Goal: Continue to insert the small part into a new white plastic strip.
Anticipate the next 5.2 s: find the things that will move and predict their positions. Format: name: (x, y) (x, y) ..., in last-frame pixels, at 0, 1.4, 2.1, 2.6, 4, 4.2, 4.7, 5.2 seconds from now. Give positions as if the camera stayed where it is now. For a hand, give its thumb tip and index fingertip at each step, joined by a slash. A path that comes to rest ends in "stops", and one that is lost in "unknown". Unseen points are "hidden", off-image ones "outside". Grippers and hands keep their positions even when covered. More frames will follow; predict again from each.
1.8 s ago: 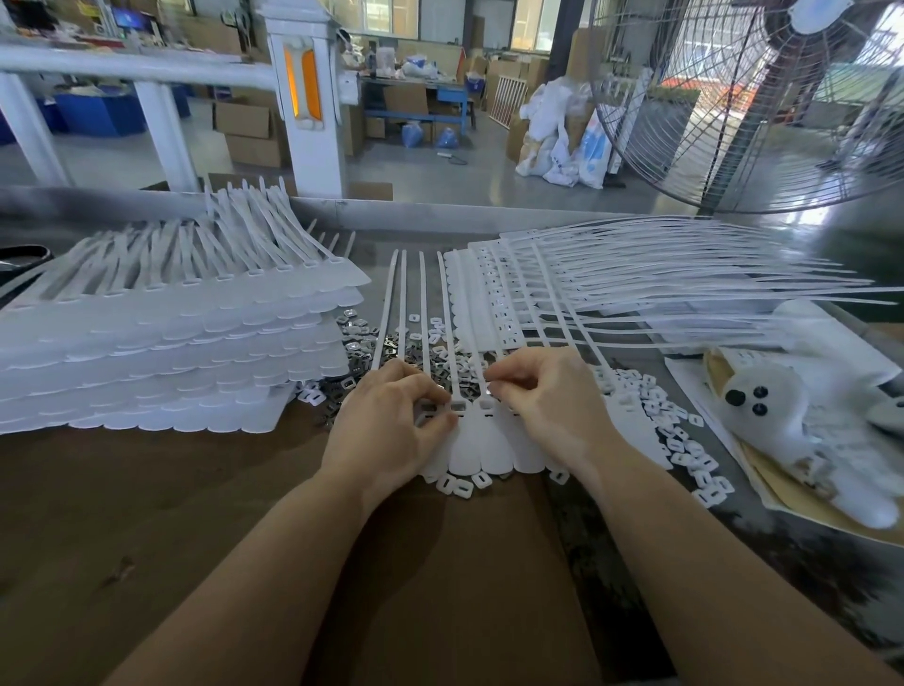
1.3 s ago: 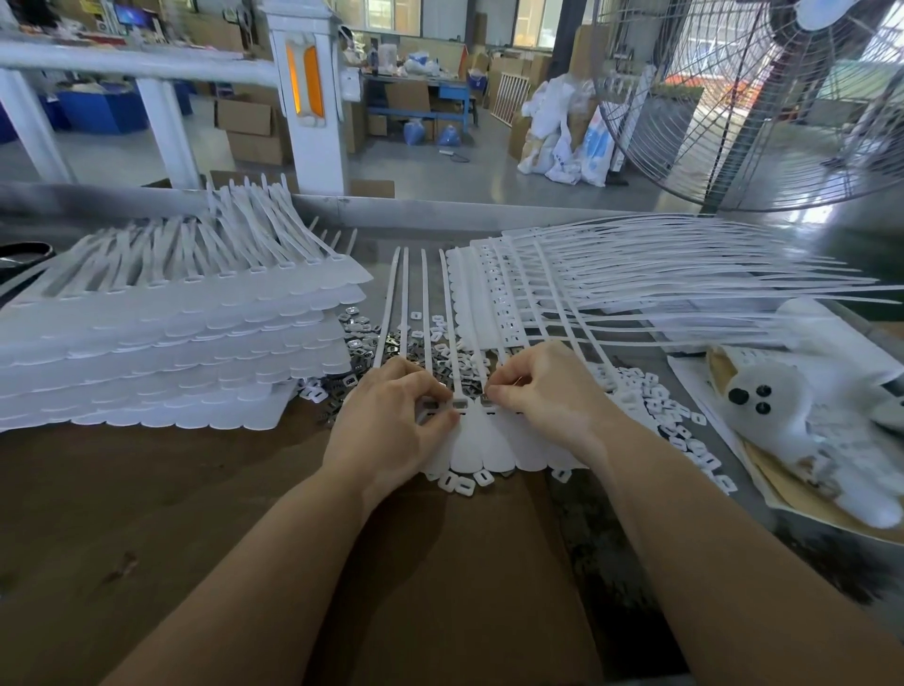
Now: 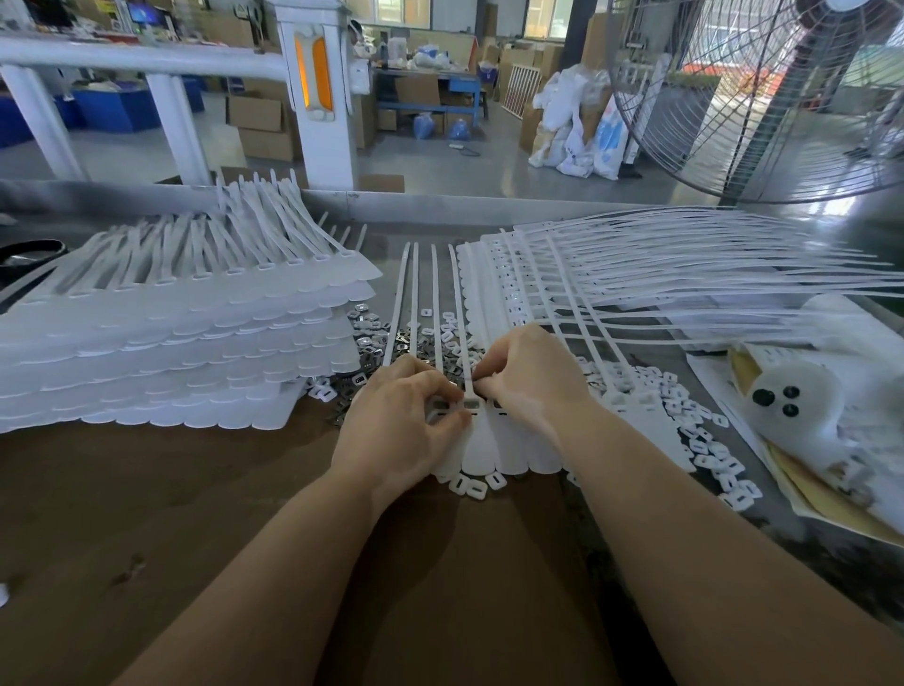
right hand: (477, 377)/(466, 373) (531, 389)/(528, 398) (496, 366)/(487, 368) (484, 371)/(471, 365) (480, 371)/(467, 369) (482, 369)/(470, 367) (481, 379)/(466, 373) (462, 372)/(448, 367)

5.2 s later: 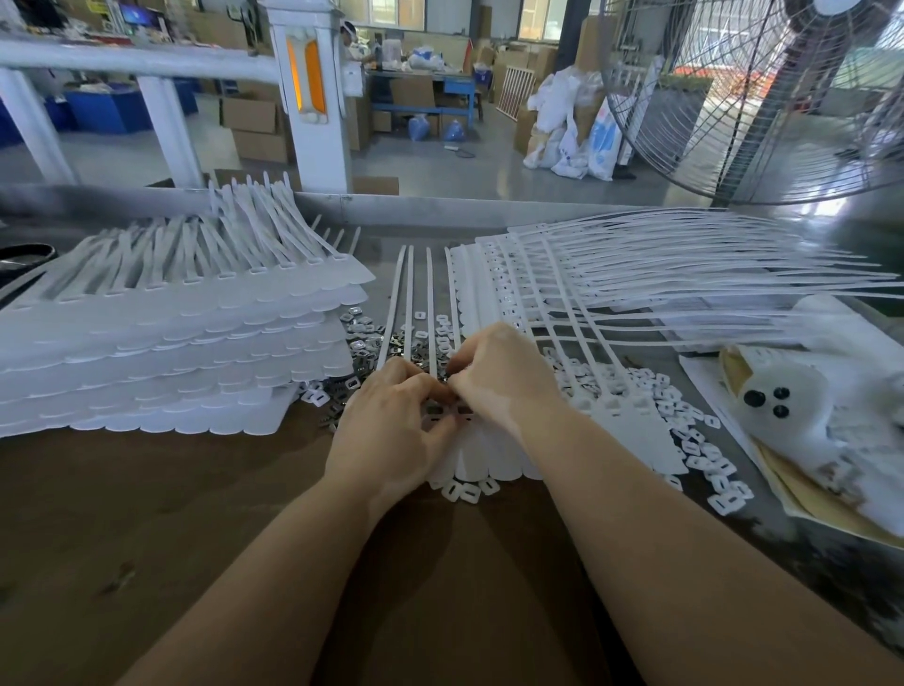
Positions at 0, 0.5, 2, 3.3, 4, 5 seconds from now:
small metal insert: hidden (444, 373) (443, 382) (553, 402) stops
left hand: (461, 399)/(455, 385) (466, 401)/(455, 385) (436, 376)/(439, 382) (454, 395)/(454, 391) stops
right hand: (456, 375)/(442, 371) (440, 372)/(438, 364) (447, 380)/(436, 380) (571, 384)/(556, 388) (570, 390)/(548, 395) (574, 386)/(543, 403)

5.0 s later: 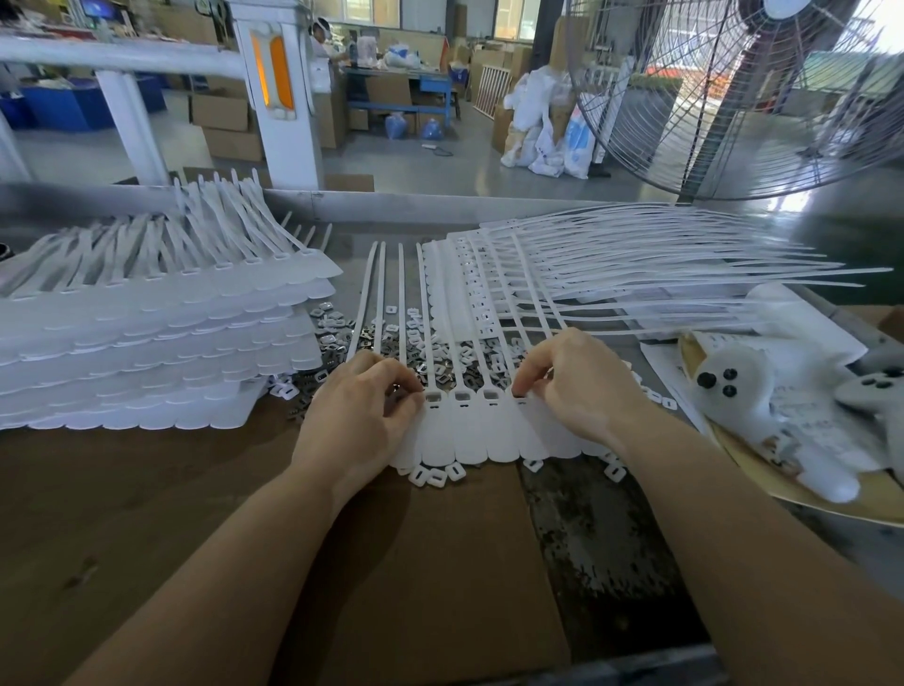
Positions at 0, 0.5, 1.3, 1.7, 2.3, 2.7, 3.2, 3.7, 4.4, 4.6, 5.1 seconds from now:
small metal insert: hidden hidden hidden hidden hidden hidden hidden hidden hidden (410, 383) (464, 344)
left hand: (423, 385)/(425, 383) (423, 387)/(425, 386) (423, 385)/(425, 383) (422, 385)/(422, 383) (420, 381)/(420, 379) (419, 381)/(418, 376) (418, 380)/(408, 371) (418, 382)/(402, 374) stops
right hand: (537, 373)/(508, 390) (543, 379)/(517, 385) (548, 381)/(514, 391) (546, 379)/(514, 388) (479, 362)/(466, 360) (444, 358)/(438, 359) (424, 358)/(416, 350) (409, 367)/(411, 365) (408, 374)/(405, 368) (408, 361)/(409, 364) (474, 348)/(464, 345)

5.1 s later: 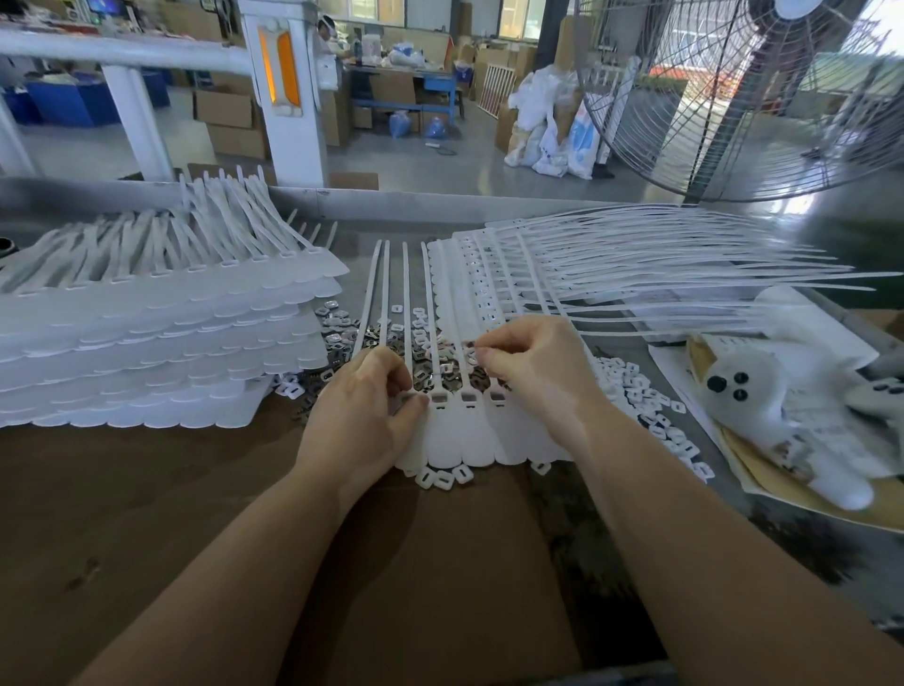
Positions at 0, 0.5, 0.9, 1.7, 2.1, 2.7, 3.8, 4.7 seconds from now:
small metal insert: (472, 345) (553, 370) (552, 388) (554, 393) (554, 392) hidden hidden hidden
small metal insert: hidden hidden hidden hidden hidden (407, 351) (518, 368) (527, 364)
left hand: (427, 388)/(409, 381) (426, 389)/(410, 380) (423, 388)/(412, 378) (424, 388)/(414, 377) (422, 386)/(414, 378) (417, 347)/(422, 337) (517, 363)/(516, 366) (504, 371)/(513, 368)
right hand: (482, 349)/(472, 346) (554, 374)/(547, 365) (551, 386)/(546, 381) (554, 389)/(548, 383) (552, 365)/(533, 364) (524, 376)/(515, 375) (520, 372)/(508, 371) (533, 359)/(528, 359)

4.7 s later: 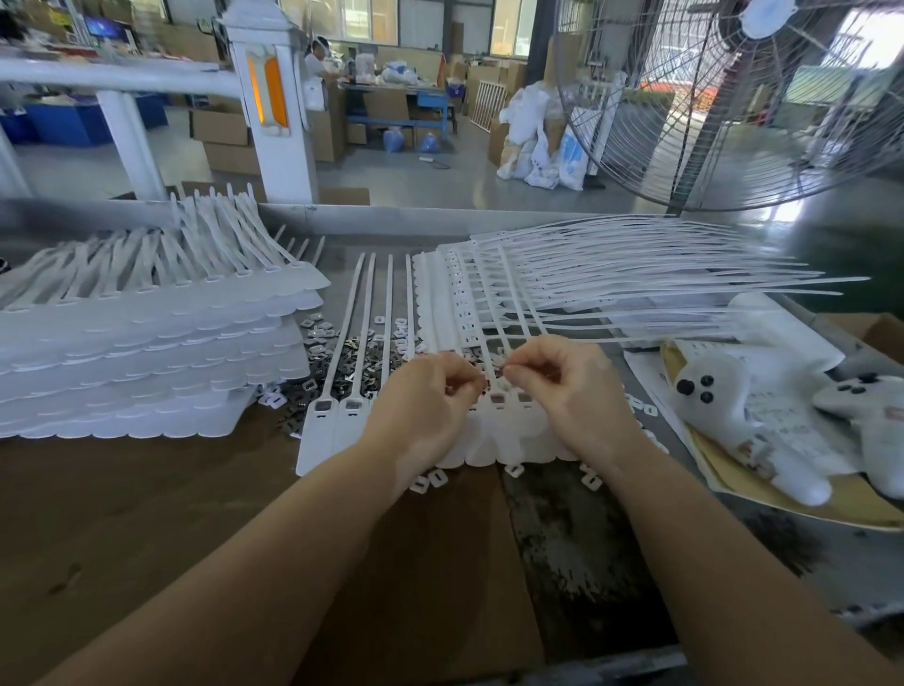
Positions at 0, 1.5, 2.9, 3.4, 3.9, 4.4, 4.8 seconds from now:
small metal insert: (500, 371) (548, 381) hidden hidden hidden hidden hidden
small metal insert: hidden hidden hidden (404, 358) (422, 384) (447, 385) (445, 384)
left hand: (478, 377)/(488, 375) (475, 418)/(479, 376) (446, 425)/(414, 398) (464, 427)/(411, 405) (430, 391)/(424, 380) (447, 388)/(455, 381) (440, 374)/(442, 380)
right hand: (506, 365)/(501, 366) (541, 373)/(533, 373) (393, 381)/(382, 382) (410, 357)/(403, 354) (433, 380)/(417, 371) (451, 389)/(441, 380) (452, 385)/(444, 379)

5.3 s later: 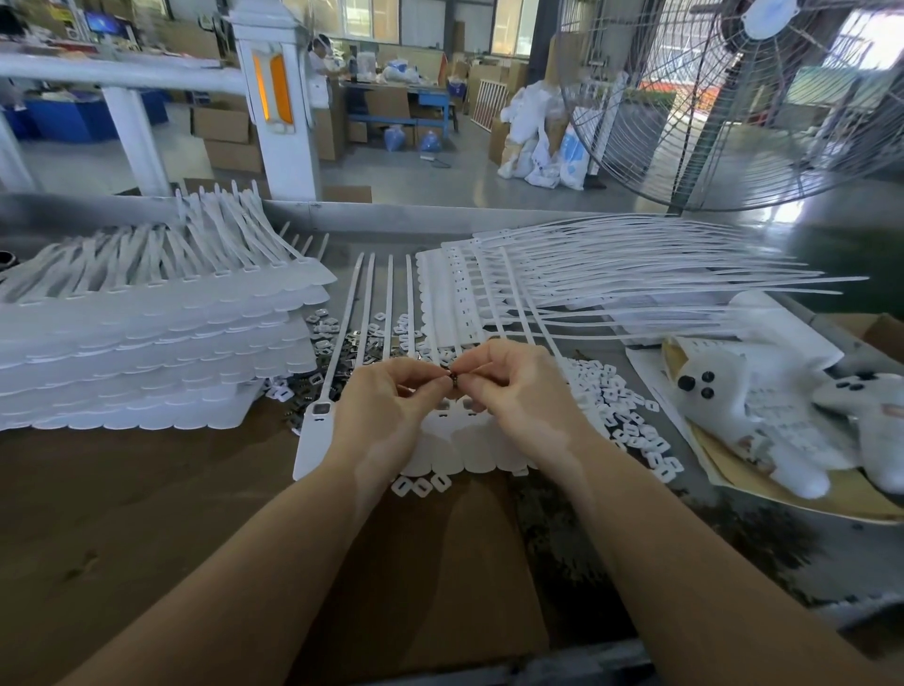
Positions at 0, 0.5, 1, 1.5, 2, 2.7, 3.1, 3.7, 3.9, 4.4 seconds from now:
small metal insert: (452, 375) (506, 362) (577, 391) (578, 398) (580, 398) hidden hidden hidden hidden hidden
small metal insert: hidden hidden hidden hidden hidden hidden hidden hidden (421, 344) (388, 345)
left hand: (452, 374)/(458, 376) (457, 388)/(464, 396) (464, 397)/(469, 402) (463, 398)/(470, 403) (462, 394)/(469, 402) (286, 382)/(292, 386) (377, 356)/(392, 355) (424, 347)/(425, 353) (419, 340)/(420, 347) (379, 352)/(387, 347)
right hand: (458, 375)/(449, 367) (508, 362)/(504, 358) (579, 381)/(571, 386) (576, 391)/(573, 392) (550, 369)/(544, 370) (482, 368)/(473, 374) (485, 367)/(480, 370) (482, 366)/(480, 373) stops

